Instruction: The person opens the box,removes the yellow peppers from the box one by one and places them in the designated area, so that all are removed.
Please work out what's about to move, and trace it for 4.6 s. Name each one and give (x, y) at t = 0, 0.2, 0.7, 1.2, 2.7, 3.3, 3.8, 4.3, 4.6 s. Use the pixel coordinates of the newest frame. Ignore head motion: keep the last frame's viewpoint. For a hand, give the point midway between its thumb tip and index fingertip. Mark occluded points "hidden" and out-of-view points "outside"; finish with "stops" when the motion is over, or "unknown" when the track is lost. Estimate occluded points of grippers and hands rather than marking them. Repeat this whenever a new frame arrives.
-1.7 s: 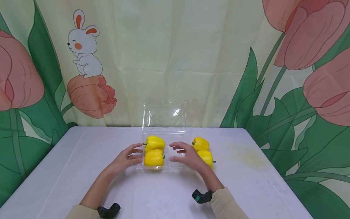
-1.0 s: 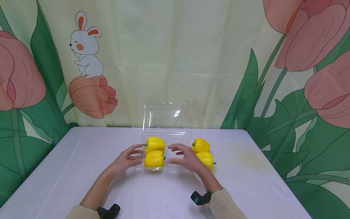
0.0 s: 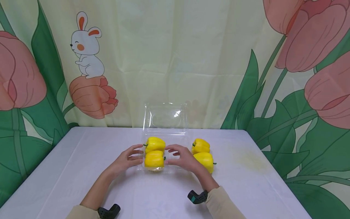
right hand: (166, 156) (165, 156) (163, 157) (161, 157) (157, 159) stops

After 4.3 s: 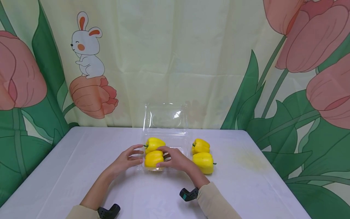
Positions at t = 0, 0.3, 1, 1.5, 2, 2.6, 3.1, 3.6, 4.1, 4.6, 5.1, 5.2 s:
yellow bell pepper: (154, 159) (155, 160) (156, 158) (158, 154) (162, 152) (166, 152) (170, 152) (173, 151) (178, 150) (180, 149) (183, 147) (183, 147)
right hand: (157, 159) (157, 159) (159, 155) (162, 151) (166, 149) (170, 149) (173, 149) (177, 148) (182, 147) (185, 146) (187, 145) (188, 144)

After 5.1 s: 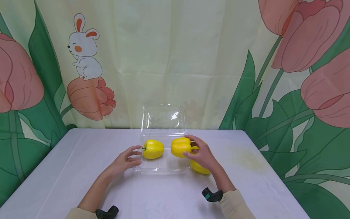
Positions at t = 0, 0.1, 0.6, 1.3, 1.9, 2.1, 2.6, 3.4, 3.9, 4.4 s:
yellow bell pepper: (181, 147) (181, 147) (184, 146) (189, 144) (192, 142) (194, 141) (199, 140) (205, 139) (207, 139) (210, 140)
right hand: (185, 145) (186, 144) (189, 143) (194, 140) (197, 140) (199, 138) (204, 136) (210, 136) (212, 136) (215, 136)

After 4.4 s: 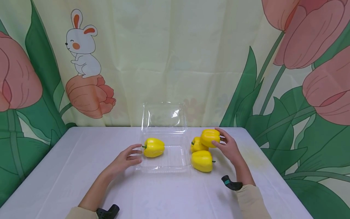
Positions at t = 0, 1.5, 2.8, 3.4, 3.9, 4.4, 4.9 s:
yellow bell pepper: (211, 138) (217, 140) (217, 147) stops
right hand: (216, 134) (224, 136) (222, 143) (223, 141) (225, 138) (224, 135) (221, 135)

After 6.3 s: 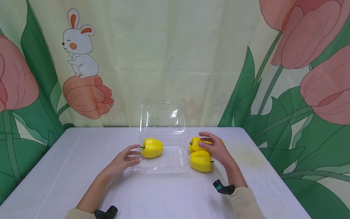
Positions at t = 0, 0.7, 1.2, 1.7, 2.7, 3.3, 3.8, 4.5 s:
right hand: (200, 139) (191, 140) (186, 142) (182, 143) (175, 144) (172, 145) (170, 145) (168, 145)

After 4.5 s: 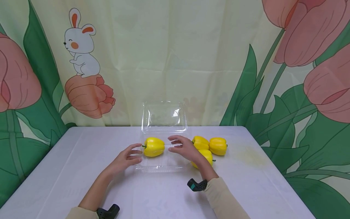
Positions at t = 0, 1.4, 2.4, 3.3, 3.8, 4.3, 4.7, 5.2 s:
right hand: (170, 144) (166, 144) (164, 145) (162, 144) (161, 145) (159, 145) (158, 145) (157, 147)

